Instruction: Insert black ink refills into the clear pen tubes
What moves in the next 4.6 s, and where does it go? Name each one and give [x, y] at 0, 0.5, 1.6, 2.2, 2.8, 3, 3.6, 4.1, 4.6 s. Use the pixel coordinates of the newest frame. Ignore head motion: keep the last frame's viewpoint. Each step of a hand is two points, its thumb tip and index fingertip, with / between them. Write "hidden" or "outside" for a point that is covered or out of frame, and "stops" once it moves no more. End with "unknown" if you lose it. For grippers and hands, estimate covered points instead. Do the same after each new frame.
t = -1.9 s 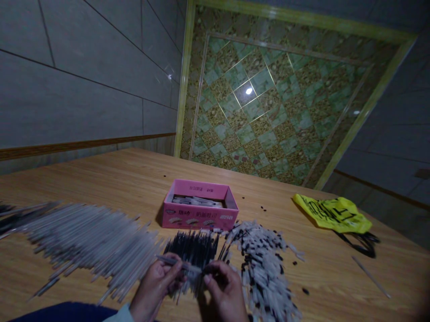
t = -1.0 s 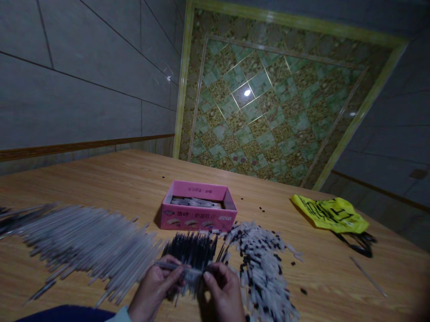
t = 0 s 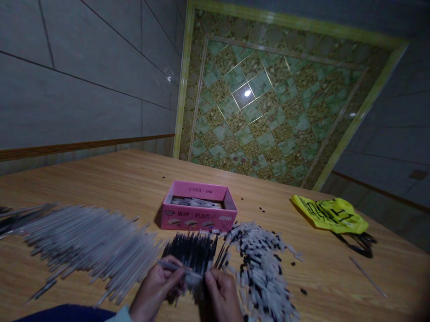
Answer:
clear pen tube: [181, 270] [180, 269] [186, 264] [190, 272] [190, 277] [191, 278] [189, 286] [204, 248] [209, 205]
translucent pen cap: hidden hidden hidden [221, 261] [214, 268] [215, 269] [209, 281] [221, 248] hidden
left hand: [185, 266]/[180, 271] [185, 265]/[180, 268] [183, 266]/[186, 262] [189, 271]/[192, 272] [189, 273]/[191, 278] [189, 278]/[191, 276] [186, 290]/[190, 290] [167, 259]/[170, 247] [151, 265]/[158, 254]
right hand: [207, 272]/[205, 291] [204, 277]/[203, 285] [244, 273]/[240, 271] [225, 262]/[220, 256] [218, 268]/[213, 263] [217, 269]/[212, 273] [214, 274]/[220, 293] [225, 245]/[223, 242] [227, 206]/[225, 202]

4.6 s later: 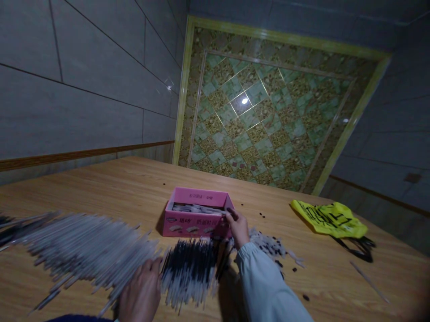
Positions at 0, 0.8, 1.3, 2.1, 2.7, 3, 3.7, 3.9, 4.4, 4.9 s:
clear pen tube: hidden [168, 251] [174, 262] [175, 264] [175, 262] [175, 262] [178, 273] [172, 266] stops
black ink refill: hidden hidden hidden hidden hidden [217, 272] [194, 283] hidden hidden hidden
left hand: [154, 273]/[161, 262] [169, 265]/[172, 256] [183, 263]/[180, 265] [182, 264]/[179, 265] [181, 263]/[177, 265] [180, 263]/[176, 261] [184, 272]/[179, 270] [177, 267]/[172, 263] [178, 269]/[173, 265] [184, 266]/[176, 267]
right hand: [227, 212]/[225, 208] [218, 279]/[216, 262] [219, 285]/[212, 287] [205, 301]/[207, 306] [204, 297]/[204, 303] [228, 273]/[221, 268] [200, 302]/[193, 288] [221, 267]/[217, 256] [247, 271]/[241, 273] [211, 279]/[211, 275]

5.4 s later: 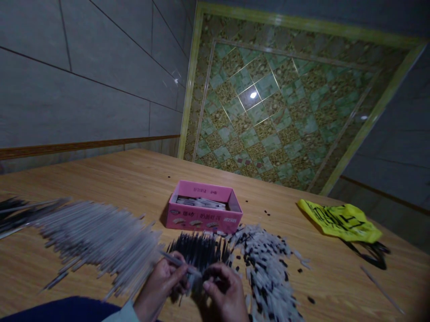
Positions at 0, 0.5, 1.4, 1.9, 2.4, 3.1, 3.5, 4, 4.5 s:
clear pen tube: [180, 264] [180, 264] [181, 269] [182, 270] [182, 270] [182, 263] [186, 258] [192, 269] [195, 272]
small black pen tip: [204, 278] [210, 272] [205, 277] hidden hidden hidden hidden hidden hidden
left hand: [188, 263]/[183, 267] [188, 262]/[182, 266] [192, 267]/[184, 273] [191, 270]/[183, 275] [192, 269]/[184, 274] [187, 262]/[189, 262] [186, 261]/[194, 254] [191, 267]/[193, 267] [192, 268]/[193, 273]
right hand: [205, 282]/[205, 276] [210, 277]/[209, 271] [206, 281]/[208, 278] [205, 280]/[206, 289] [205, 280]/[205, 296] [225, 269]/[224, 277] [248, 282]/[236, 281] [227, 261]/[221, 262] [228, 259]/[223, 260]

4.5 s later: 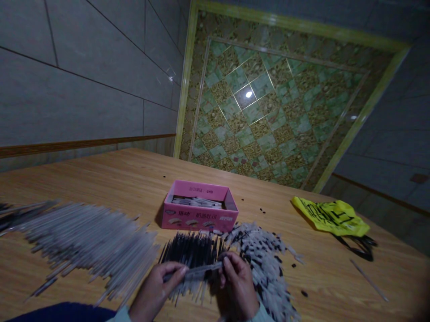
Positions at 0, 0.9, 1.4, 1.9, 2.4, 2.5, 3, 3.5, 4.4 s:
clear pen tube: [191, 272] [188, 277] [188, 280] [203, 243] [207, 203] hidden hidden hidden hidden
clear pen tube: hidden hidden hidden hidden hidden hidden hidden [152, 256] [169, 259]
translucent pen cap: [217, 266] [211, 272] [208, 275] [221, 243] hidden hidden hidden hidden hidden
left hand: [188, 268]/[189, 273] [187, 275]/[188, 277] [185, 280]/[189, 285] [165, 256]/[170, 249] [147, 266]/[149, 261] [145, 268]/[149, 262] [150, 265]/[149, 268] [150, 266]/[153, 266] [173, 254]/[170, 250]
right hand: [224, 257]/[219, 258] [214, 269]/[209, 271] [212, 269]/[213, 281] [226, 241]/[225, 241] [223, 208]/[222, 204] [224, 217]/[222, 213] [212, 286]/[204, 290] [205, 287]/[200, 286] [240, 267]/[237, 263]

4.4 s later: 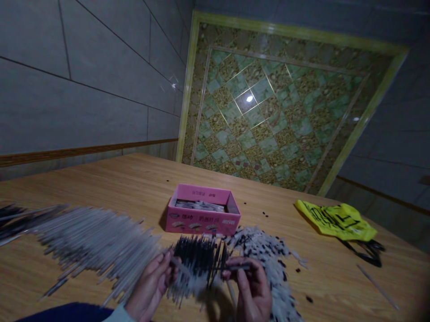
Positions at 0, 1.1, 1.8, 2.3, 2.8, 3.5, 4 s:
clear pen tube: [173, 261] [182, 270] [174, 258] [178, 263] [183, 267] stops
black ink refill: [227, 268] [206, 283] hidden hidden hidden hidden hidden
left hand: [177, 256]/[174, 253] [185, 269]/[181, 264] [174, 264]/[173, 257] [185, 262]/[181, 261] [188, 264]/[183, 264] stops
right hand: [242, 269]/[240, 265] [214, 291]/[209, 285] [245, 269]/[237, 272] [208, 279]/[207, 275] [208, 281]/[207, 278] [210, 275]/[207, 293] [207, 279]/[207, 288]

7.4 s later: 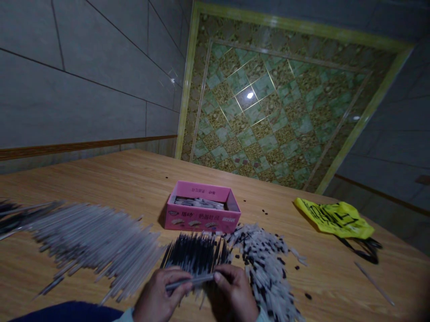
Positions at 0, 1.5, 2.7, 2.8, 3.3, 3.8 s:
clear pen tube: hidden [172, 250] [179, 254] [182, 256] [189, 269] [190, 275]
black ink refill: hidden hidden [215, 264] [222, 268] [237, 255] [234, 256]
left hand: [189, 280]/[193, 279] [177, 254]/[175, 249] [183, 257]/[186, 256] [185, 260]/[190, 258] [189, 274]/[196, 267] [190, 278]/[198, 273]
right hand: [215, 274]/[212, 279] [217, 292]/[206, 292] [218, 278]/[211, 272] [230, 268]/[228, 255] [252, 252]/[250, 249] [250, 253]/[249, 248]

